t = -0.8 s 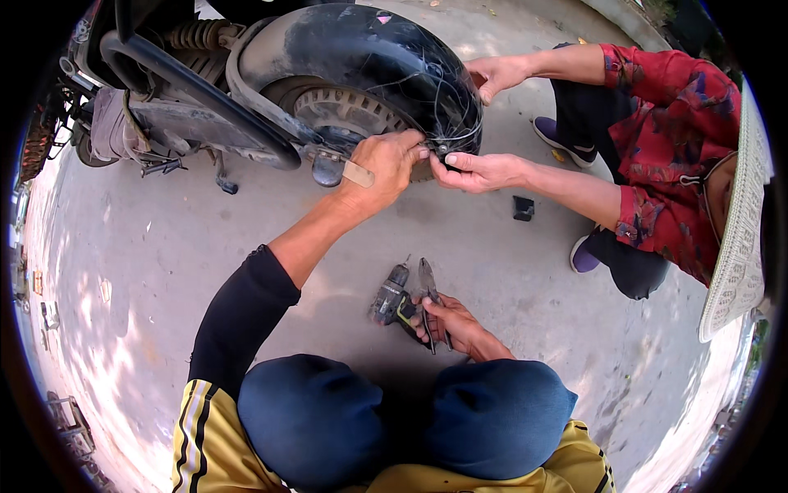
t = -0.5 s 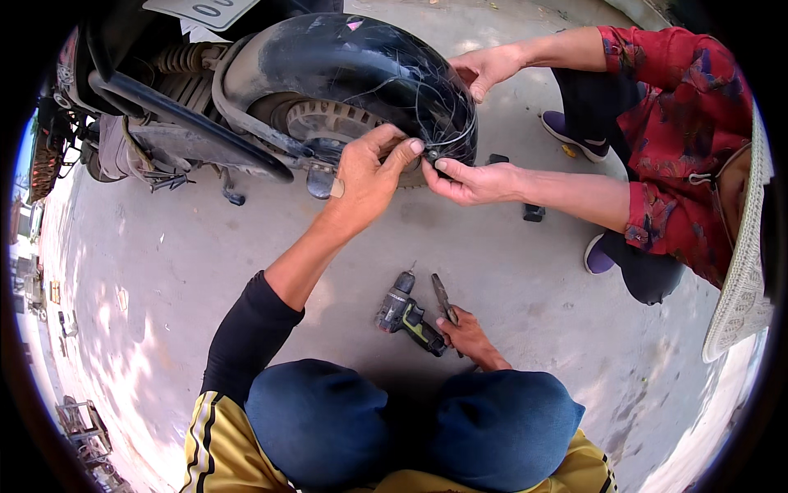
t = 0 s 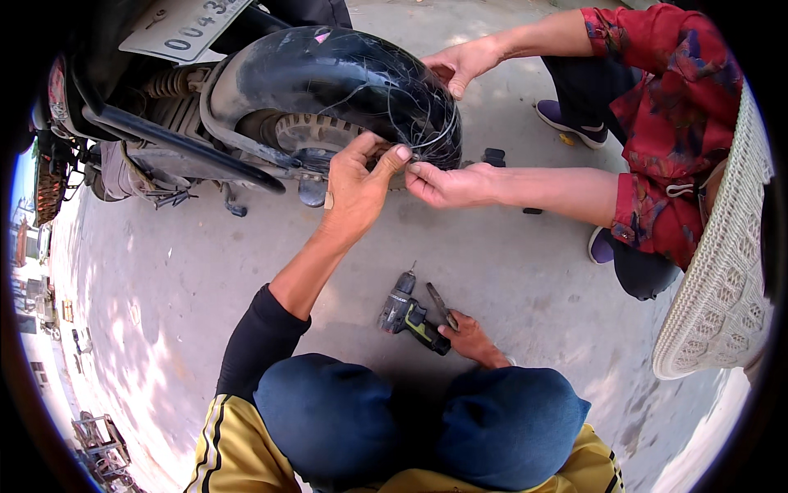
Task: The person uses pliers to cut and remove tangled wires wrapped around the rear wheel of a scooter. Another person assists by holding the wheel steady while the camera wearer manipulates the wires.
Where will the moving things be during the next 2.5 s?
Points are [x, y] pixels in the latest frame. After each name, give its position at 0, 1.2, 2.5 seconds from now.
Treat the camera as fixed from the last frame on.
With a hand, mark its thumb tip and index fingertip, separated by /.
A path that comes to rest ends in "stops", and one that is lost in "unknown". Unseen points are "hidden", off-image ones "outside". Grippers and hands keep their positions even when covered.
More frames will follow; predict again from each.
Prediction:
left hand: [406, 148]/[403, 151] [407, 157]/[400, 148] [377, 121]/[377, 129]
right hand: [440, 327]/[445, 315] [448, 310]/[442, 309] [444, 331]/[446, 313]

